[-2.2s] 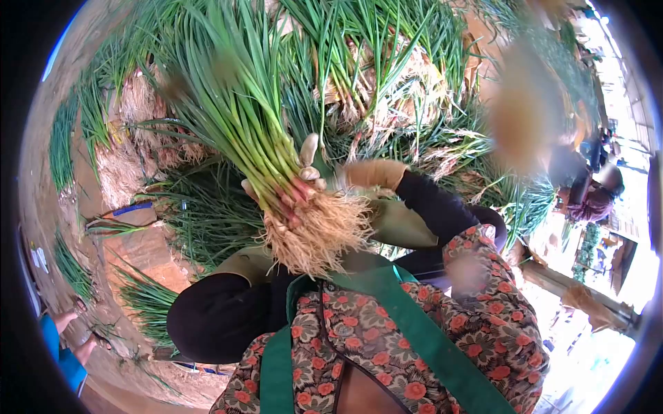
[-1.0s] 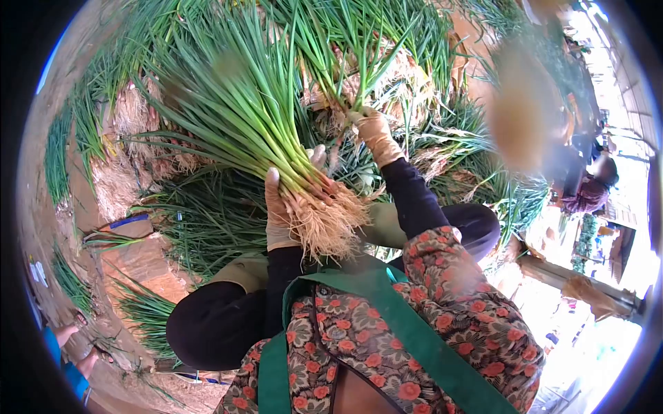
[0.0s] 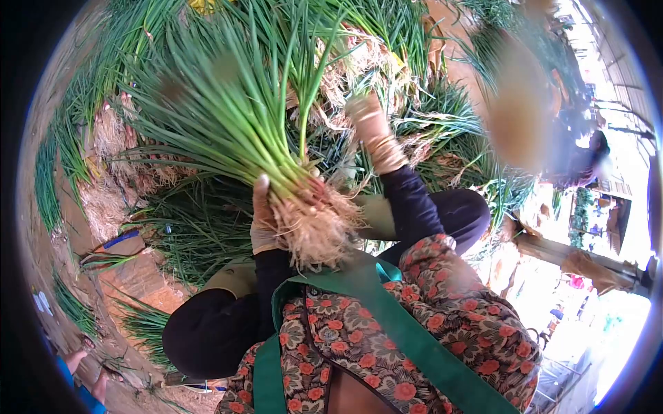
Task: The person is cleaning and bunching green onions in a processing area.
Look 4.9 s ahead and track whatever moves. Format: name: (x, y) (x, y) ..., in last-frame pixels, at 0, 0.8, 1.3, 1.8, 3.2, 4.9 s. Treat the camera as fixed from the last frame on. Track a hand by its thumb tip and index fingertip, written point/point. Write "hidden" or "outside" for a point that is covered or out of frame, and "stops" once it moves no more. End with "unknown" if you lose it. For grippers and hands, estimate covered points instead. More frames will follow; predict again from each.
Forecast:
large bunch of green onions: (259, 145) (253, 144) (240, 164) (212, 169) (235, 154) (213, 160)
left hand: (259, 176)/(290, 156) (259, 178)/(290, 157) (231, 195)/(277, 162) (211, 213)/(253, 167) (232, 187)/(277, 154) (244, 181)/(273, 148)
right hand: (352, 111)/(350, 104) (311, 150)/(308, 145) (306, 138)/(306, 137) (325, 81)/(321, 80) (288, 158)/(293, 156) (308, 128)/(292, 140)

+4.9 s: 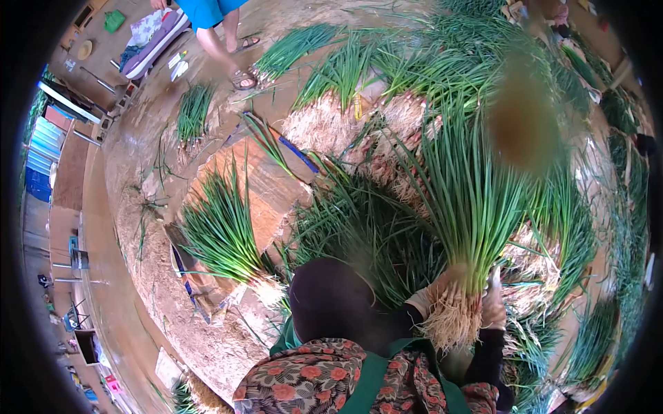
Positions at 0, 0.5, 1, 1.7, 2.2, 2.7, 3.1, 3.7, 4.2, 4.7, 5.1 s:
large bunch of green onions: (471, 238) (469, 238) (475, 237) (476, 283) (477, 281) (503, 330) (476, 265) (165, 193) (235, 226) (251, 222) (251, 222)
smaller bunch of green onions: hidden hidden hidden hidden hidden hidden hidden hidden (491, 236) (495, 250) (510, 231)
left hand: (477, 268)/(497, 270) (474, 268)/(492, 268) (469, 278)/(486, 275) (447, 307)/(462, 321) (453, 304)/(479, 315) (494, 345)/(510, 343) (506, 321)/(521, 314) (189, 184)/(202, 178) (266, 269)/(264, 255) (245, 185)/(253, 168) (476, 289)/(480, 278)
right hand: (498, 275)/(484, 270) (504, 271)/(496, 267) (476, 301)/(477, 291) (478, 298)/(478, 291) (489, 337)/(498, 318) (498, 401)/(520, 371) (480, 400)/(473, 377) (435, 323)/(432, 318) (460, 293)/(462, 293) (453, 285)/(453, 279) (490, 262)/(489, 263)

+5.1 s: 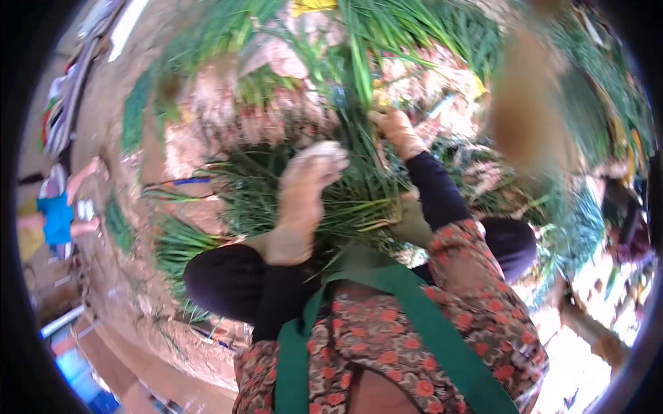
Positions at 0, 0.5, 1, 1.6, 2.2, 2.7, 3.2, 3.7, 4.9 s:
smaller bunch of green onions: (362, 78) (349, 100) (319, 75) (317, 88) (332, 82) (356, 86) (364, 91) (358, 92) (333, 85)
left hand: (318, 162)/(322, 148) (351, 139)/(370, 146) (352, 77)/(368, 75) (356, 107)/(358, 123) (370, 111)/(379, 121) (376, 115)/(378, 115) (384, 130)/(381, 132) (376, 119)/(392, 128) (350, 107)/(363, 108)
right hand: (367, 120)/(371, 120) (364, 114)/(353, 122) (411, 120)/(405, 107) (440, 39)/(437, 29) (449, 72)/(443, 63) (396, 97)/(393, 91) (380, 115)/(389, 114) (388, 94)/(386, 102) (403, 79)/(406, 75)

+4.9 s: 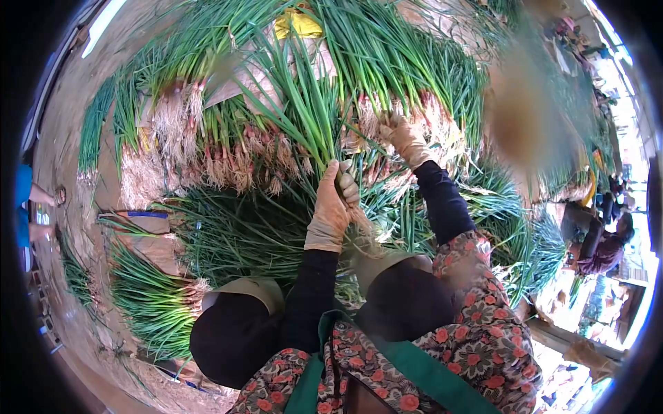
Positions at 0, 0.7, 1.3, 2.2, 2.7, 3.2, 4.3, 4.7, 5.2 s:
smaller bunch of green onions: (316, 135) (315, 137) (312, 147) (295, 146) (326, 141) (311, 144) (328, 150) stops
left hand: (333, 162)/(347, 163) (330, 163)/(337, 165) (343, 175)/(341, 172) (333, 172)/(333, 171) (345, 171)/(344, 167) (344, 169)/(343, 165) (361, 178)/(360, 177) (359, 179)/(361, 184) (361, 179)/(356, 179)
right hand: (382, 124)/(386, 119) (375, 133)/(367, 134) (355, 163)/(352, 164) (351, 197)/(346, 191) (364, 167)/(358, 160) (368, 164)/(373, 160) (361, 158)/(361, 159) (358, 154)/(361, 148) (350, 165)/(355, 158)

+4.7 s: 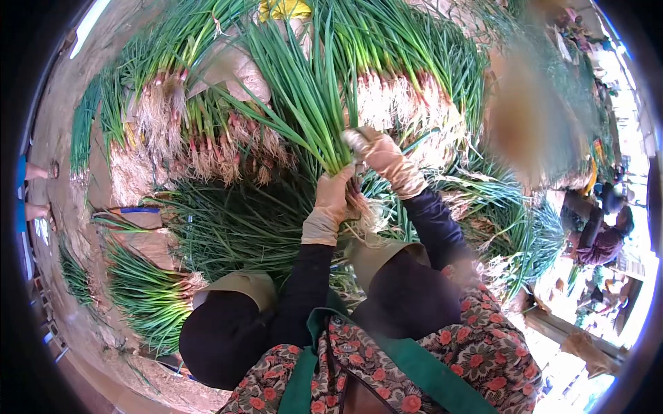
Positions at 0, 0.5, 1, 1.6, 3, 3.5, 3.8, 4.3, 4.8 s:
smaller bunch of green onions: (321, 135) (318, 137) (317, 132) (299, 122) (262, 120) (255, 130) (265, 126) stops
left hand: (351, 167)/(353, 172) (353, 167)/(348, 167) (356, 163)/(349, 161) (345, 149)/(350, 141) (284, 148)/(295, 132) (292, 155)/(291, 165) (301, 148)/(307, 137) (303, 153)/(309, 148) (303, 153)/(314, 148)
right hand: (350, 140)/(353, 133) (341, 151)/(347, 144) (346, 145)/(346, 144) (393, 136)/(393, 125) (397, 79)/(403, 61) (306, 220)/(301, 212) (335, 109)/(344, 112) (352, 116)/(355, 106) (360, 106)/(358, 98)

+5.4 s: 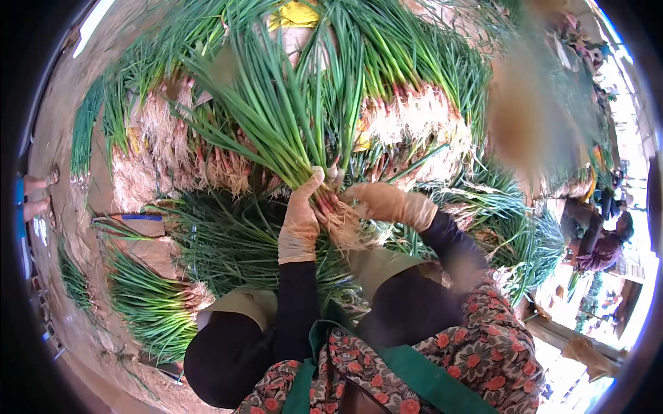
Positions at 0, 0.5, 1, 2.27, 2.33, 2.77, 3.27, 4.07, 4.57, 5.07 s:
left hand: (316, 172)/(320, 167) (319, 173)/(324, 171) (308, 174)/(316, 169) (326, 185)/(340, 181) (311, 185)/(327, 182) (335, 183)/(347, 182) (336, 176)/(344, 171) (325, 171)/(331, 159) (329, 172)/(333, 167) (324, 171)/(337, 159)
right hand: (350, 209)/(343, 198) (359, 133)/(360, 119) (345, 194)/(347, 192) (359, 156)/(351, 155) (352, 172)/(345, 169) (374, 151)/(369, 140) (370, 160)/(363, 158) (351, 121)/(350, 116) (328, 150)/(330, 152) (355, 107)/(371, 109)

